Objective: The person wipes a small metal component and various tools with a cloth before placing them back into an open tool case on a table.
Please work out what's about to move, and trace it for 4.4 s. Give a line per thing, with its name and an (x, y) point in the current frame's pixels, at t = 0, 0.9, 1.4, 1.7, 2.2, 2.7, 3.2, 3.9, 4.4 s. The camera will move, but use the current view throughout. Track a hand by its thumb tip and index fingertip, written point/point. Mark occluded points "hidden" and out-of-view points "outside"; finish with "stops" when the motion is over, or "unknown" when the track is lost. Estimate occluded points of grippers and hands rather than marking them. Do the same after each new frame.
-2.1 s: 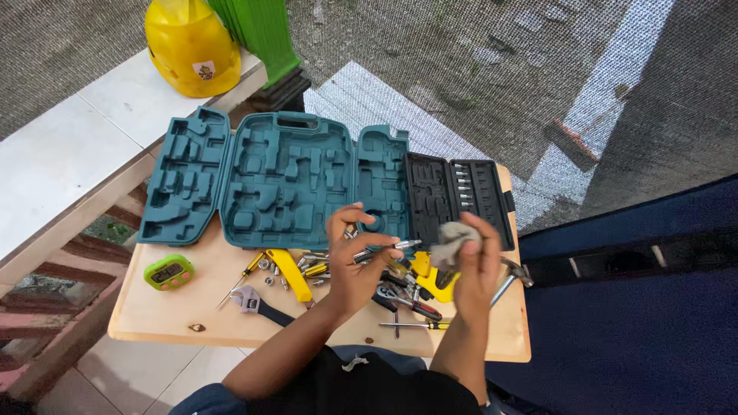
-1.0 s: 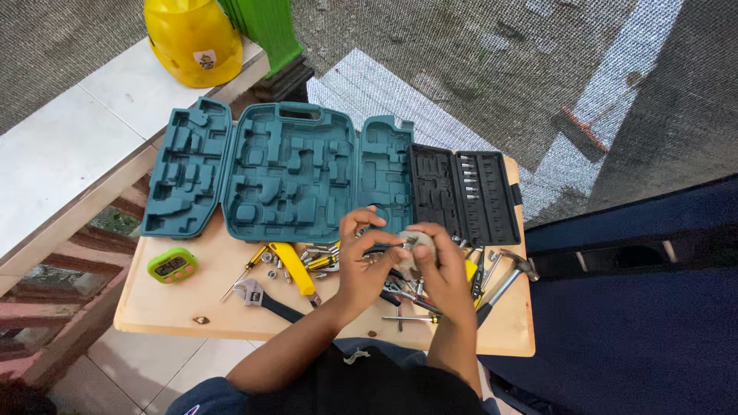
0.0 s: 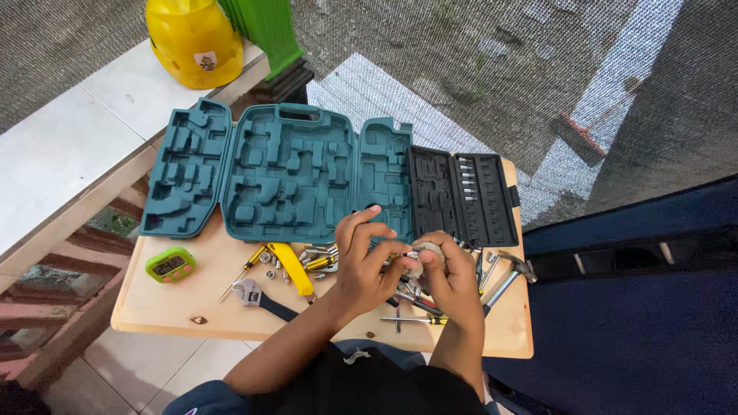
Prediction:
grey cloth: (424, 256) (436, 253) (437, 250) (457, 250) (419, 258) (422, 266) (433, 248) (411, 257) (433, 258)
slim metal socket extension bar: (397, 255) (398, 251) (397, 250) (391, 256) (393, 255) (397, 259) (376, 247) (385, 249) (362, 225)
left hand: (412, 258)/(403, 249) (429, 261)/(409, 256) (416, 251)/(407, 244) (414, 259)/(405, 251) (417, 267)/(406, 256) (417, 260)/(407, 254) (392, 244)/(387, 243) (405, 253)/(397, 248) (370, 226)/(367, 222)
right hand: (423, 251)/(415, 249) (434, 253)/(434, 241) (436, 249)/(439, 233) (471, 249)/(469, 232) (426, 261)/(412, 237) (418, 260)/(412, 252) (446, 248)/(435, 229) (407, 254)/(403, 246) (430, 251)/(425, 243)

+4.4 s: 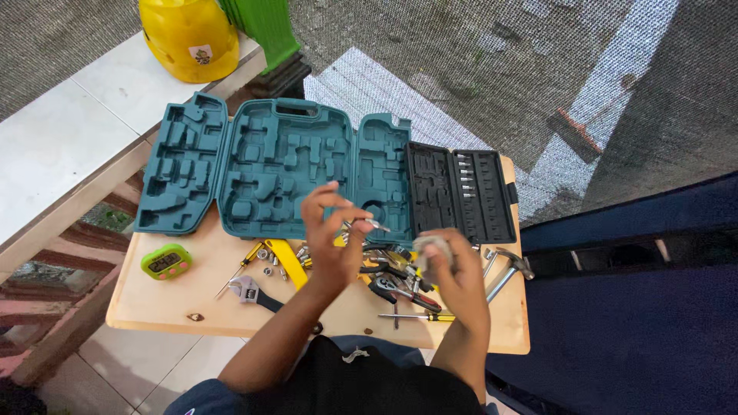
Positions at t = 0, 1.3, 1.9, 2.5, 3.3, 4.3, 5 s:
grey cloth: (431, 254) (438, 254) (417, 248) (418, 252) (412, 249) (408, 241) (451, 238)
slim metal socket extension bar: (360, 221) (398, 250) (386, 246) (386, 252) (386, 250) (376, 244) (366, 230)
left hand: (368, 222)/(365, 218) (410, 256)/(406, 249) (396, 253)/(403, 254) (404, 259)/(408, 254) (411, 258)/(396, 245) (398, 248)/(390, 239) (379, 233)/(372, 229)
right hand: (429, 247)/(423, 239) (428, 251)/(429, 241) (428, 250)/(424, 235) (423, 250)/(421, 239) (412, 249)/(405, 236) (408, 242)/(404, 226) (473, 238)/(469, 213)

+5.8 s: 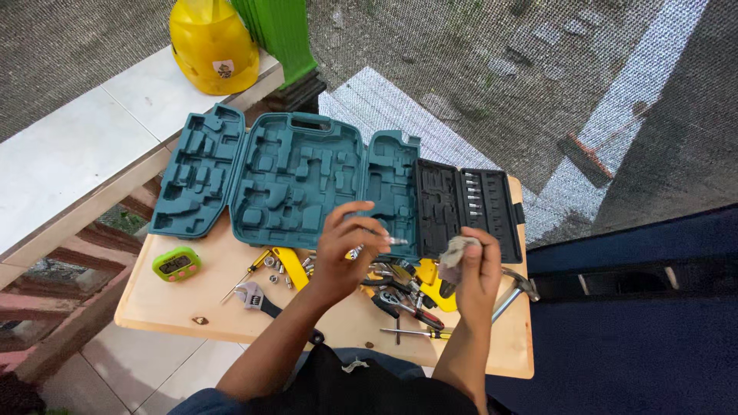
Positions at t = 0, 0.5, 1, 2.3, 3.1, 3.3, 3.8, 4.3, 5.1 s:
grey cloth: (457, 256) (423, 260) (425, 258) (427, 261) (442, 262) (416, 265) (431, 263) (418, 263) (422, 267)
slim metal socket extension bar: (376, 242) (393, 258) (392, 257) (398, 261) (388, 265) (391, 267) (387, 261) (393, 261) (387, 262)
left hand: (379, 245)/(382, 246) (407, 268)/(406, 262) (410, 261)/(402, 258) (402, 270)/(416, 273) (407, 273)/(396, 262) (415, 279)/(401, 267) (405, 266)/(391, 259) (401, 269)/(411, 272) (403, 271)/(394, 261)
right hand: (472, 246)/(466, 232) (425, 257)/(416, 248) (420, 258)/(418, 247) (429, 260)/(421, 248) (463, 259)/(447, 239) (423, 261)/(411, 249) (442, 257)/(434, 246) (424, 259)/(414, 248) (444, 262)/(429, 243)

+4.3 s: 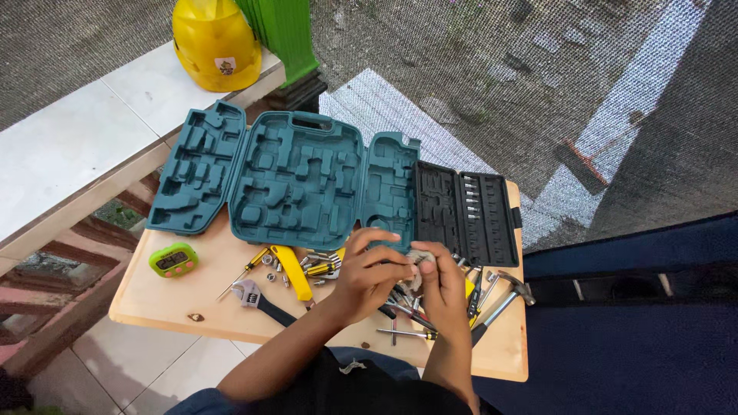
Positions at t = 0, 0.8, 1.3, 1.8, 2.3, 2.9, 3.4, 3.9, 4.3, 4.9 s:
grey cloth: (419, 264) (423, 268) (429, 264) (416, 269) (414, 271) (432, 273) (414, 269) (419, 269) stops
slim metal socket extension bar: (394, 262) (388, 262) (378, 257) (393, 263) (389, 266) (362, 236) (387, 264) stops
left hand: (402, 270)/(412, 273) (403, 272)/(395, 261) (398, 261)/(391, 251) (405, 270)/(407, 268) (403, 268)/(398, 261) (372, 236)/(366, 232) (410, 273)/(397, 259) (405, 277)/(411, 265) (409, 270)/(402, 260) (408, 271)/(402, 262)
right hand: (424, 260)/(414, 249) (445, 264)/(430, 244) (432, 258)/(432, 245) (417, 264)/(414, 251) (411, 266)/(410, 253) (433, 265)/(436, 252) (411, 267)/(407, 253) (418, 267)/(421, 253) stops

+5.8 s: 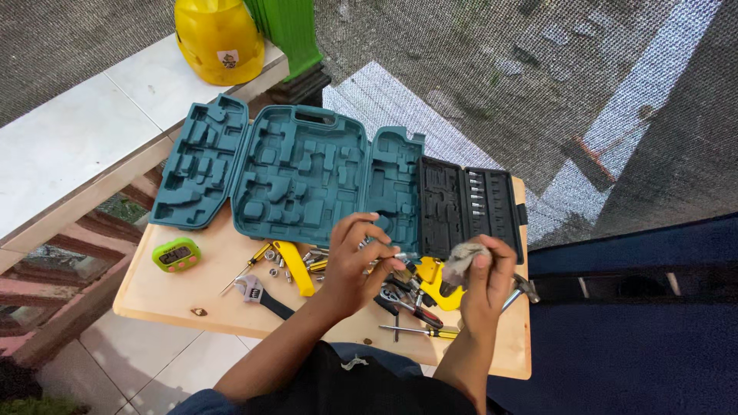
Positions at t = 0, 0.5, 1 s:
grey cloth: (464, 261) (423, 266) (426, 267)
slim metal socket extension bar: (387, 252) (395, 265) (396, 264)
left hand: (400, 263)/(392, 254) (412, 280)/(403, 267) (408, 278)/(399, 268)
right hand: (480, 257)/(484, 241) (422, 266)/(418, 253) (426, 266)/(425, 252)

